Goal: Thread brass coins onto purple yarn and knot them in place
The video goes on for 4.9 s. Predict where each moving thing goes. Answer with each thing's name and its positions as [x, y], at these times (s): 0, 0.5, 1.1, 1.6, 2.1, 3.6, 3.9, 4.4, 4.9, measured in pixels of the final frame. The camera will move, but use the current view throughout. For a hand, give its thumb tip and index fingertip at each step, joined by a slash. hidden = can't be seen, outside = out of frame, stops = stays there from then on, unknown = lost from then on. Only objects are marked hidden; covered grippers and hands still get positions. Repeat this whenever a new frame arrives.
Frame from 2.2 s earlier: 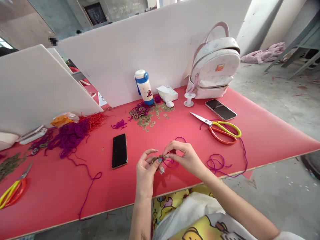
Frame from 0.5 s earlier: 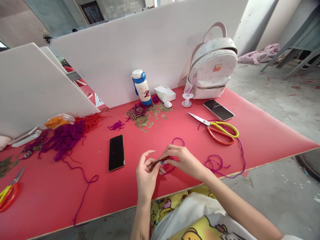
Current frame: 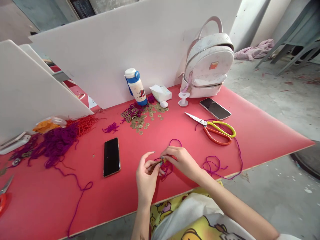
cluster of brass coins: [155, 165] [151, 167] [150, 173] [148, 170] [153, 165] [172, 178] [170, 176] [157, 168] [160, 170]
purple yarn strand: [168, 160] [175, 151] [175, 154] [172, 152] [170, 157] [183, 157] [182, 154] [174, 152] [186, 148]
left hand: [160, 162]/[153, 153] [155, 165]/[152, 157] [154, 172]/[151, 164] [153, 169]/[149, 162] [152, 166]/[150, 163] [171, 159]/[182, 166] [171, 159]/[177, 173] [152, 166]/[154, 164] [150, 175]/[152, 176]
right hand: [164, 155]/[160, 159] [211, 117]/[210, 121] [221, 118]/[217, 117] [163, 173]/[160, 171] [168, 158]/[175, 169] [170, 144]/[183, 150] [171, 142]/[184, 147] [176, 153]/[183, 159] [169, 166]/[168, 165]

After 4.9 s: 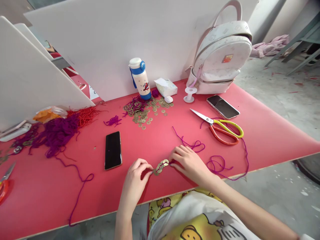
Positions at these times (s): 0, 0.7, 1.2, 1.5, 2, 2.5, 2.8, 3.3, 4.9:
cluster of brass coins: [162, 167] [165, 163] [164, 158] [163, 158] [164, 160] [166, 162] [165, 165] hidden [165, 169]
purple yarn strand: [190, 145] [189, 147] [188, 147] [188, 146] [189, 147] [189, 148] [189, 149] [190, 159] [185, 168]
left hand: [151, 170]/[154, 172] [164, 171]/[164, 159] [162, 166]/[166, 157] [160, 168]/[166, 154] [161, 168]/[166, 153] [165, 166]/[168, 156] [169, 167]/[174, 164] [169, 166]/[173, 165] [171, 217]/[171, 202]
right hand: [171, 163]/[171, 161] [172, 164]/[171, 166] [174, 162]/[171, 163] [174, 159]/[171, 160] [175, 164]/[173, 165] [179, 171]/[178, 169] [179, 172]/[176, 167] [200, 165]/[204, 164] [198, 170]/[197, 182]

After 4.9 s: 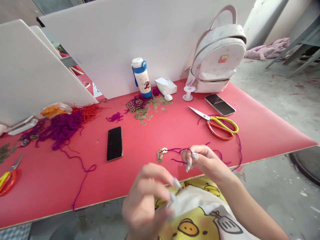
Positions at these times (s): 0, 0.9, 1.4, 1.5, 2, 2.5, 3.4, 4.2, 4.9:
purple yarn strand: [179, 153] [173, 151] [168, 147] [168, 147] [168, 147] [168, 146] [185, 149] [182, 148] [175, 147]
left hand: [165, 190]/[165, 182] [159, 157]/[163, 158] [157, 159]/[160, 157] [157, 160]/[160, 158] [158, 159]/[159, 157] [158, 162]/[157, 157] [159, 163]/[158, 157] [158, 163]/[159, 158] [158, 163]/[158, 154]
right hand: [191, 155]/[189, 166] [179, 146]/[178, 141] [167, 155]/[162, 156] [166, 156]/[161, 158] [164, 157]/[162, 159] [163, 156]/[161, 158] [164, 159]/[163, 159] stops

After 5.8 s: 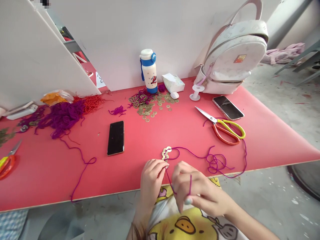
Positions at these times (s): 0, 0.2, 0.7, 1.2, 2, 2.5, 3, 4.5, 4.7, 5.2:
cluster of brass coins: [166, 153] [166, 149] [167, 150] [168, 150] [169, 158] [166, 157] [167, 157] [168, 161] [170, 164] [165, 163]
purple yarn strand: [175, 157] [175, 185] [185, 165] [183, 154] [191, 146] [173, 152] [172, 154] [173, 158] [173, 159] [173, 155]
left hand: [164, 166]/[169, 166] [163, 161]/[168, 162] [163, 159]/[168, 157] [163, 157]/[166, 157] [178, 161]/[175, 149] [174, 158]/[173, 158] [175, 158]/[175, 156] [168, 154]/[171, 160] [169, 154]/[172, 163] [171, 156]/[169, 163]
right hand: [187, 200]/[182, 212] [235, 239]/outside [260, 215]/[230, 229] [192, 152]/[192, 144] [176, 151]/[173, 153] [176, 149]/[175, 152] [176, 149]/[175, 153] [175, 154]/[175, 157] [174, 153]/[175, 156] [176, 152]/[177, 155]

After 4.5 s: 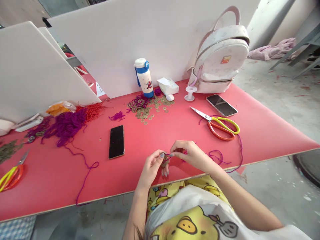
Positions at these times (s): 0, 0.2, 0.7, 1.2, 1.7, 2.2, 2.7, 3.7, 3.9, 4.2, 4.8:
cluster of brass coins: [166, 160] [167, 162] [162, 162] [162, 162] [158, 162] [156, 162] [153, 161] hidden hidden hidden [141, 160]
purple yarn strand: [170, 157] [170, 157] [170, 154] [174, 157] [166, 158] [168, 163] [164, 163] [162, 154] [160, 151] [160, 143] [162, 152]
left hand: [165, 153]/[168, 159] [166, 153]/[170, 162] [167, 155]/[167, 162] [164, 153]/[162, 161] [161, 153]/[161, 160] [166, 163]/[169, 166] [158, 155]/[160, 159] [141, 154]/[143, 157] [147, 147]/[148, 149] [148, 149]/[150, 148] [147, 152]/[149, 152]
right hand: [172, 153]/[172, 156] [171, 152]/[171, 155] [173, 151]/[174, 154] [166, 161]/[165, 156] [166, 163]/[165, 165] [166, 154]/[167, 161] [162, 167]/[166, 168] [191, 133]/[189, 133] [179, 147]/[171, 142] [158, 171]/[148, 159] [152, 170]/[154, 174]

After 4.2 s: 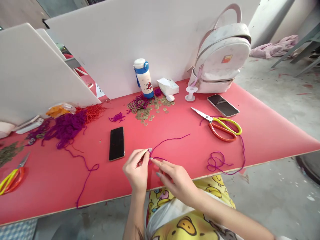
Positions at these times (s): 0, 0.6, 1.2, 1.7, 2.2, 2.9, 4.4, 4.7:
cluster of brass coins: hidden [141, 163] [156, 164] [157, 164] [160, 165] [158, 162] [157, 165] [156, 164]
purple yarn strand: [160, 145] [163, 154] [171, 162] stops
left hand: [148, 152]/[150, 151] [147, 154]/[149, 155] [165, 159]/[167, 162] [166, 160]/[169, 163] [167, 158]/[171, 160] [166, 157]/[170, 158] [164, 158]/[168, 157] [163, 157]/[166, 157]
right hand: [158, 174]/[148, 162] [152, 173]/[155, 177] [172, 146]/[171, 154] [175, 147]/[172, 152] [170, 145]/[167, 153] [172, 151]/[169, 152] [168, 153]/[165, 153] [169, 151]/[168, 154]

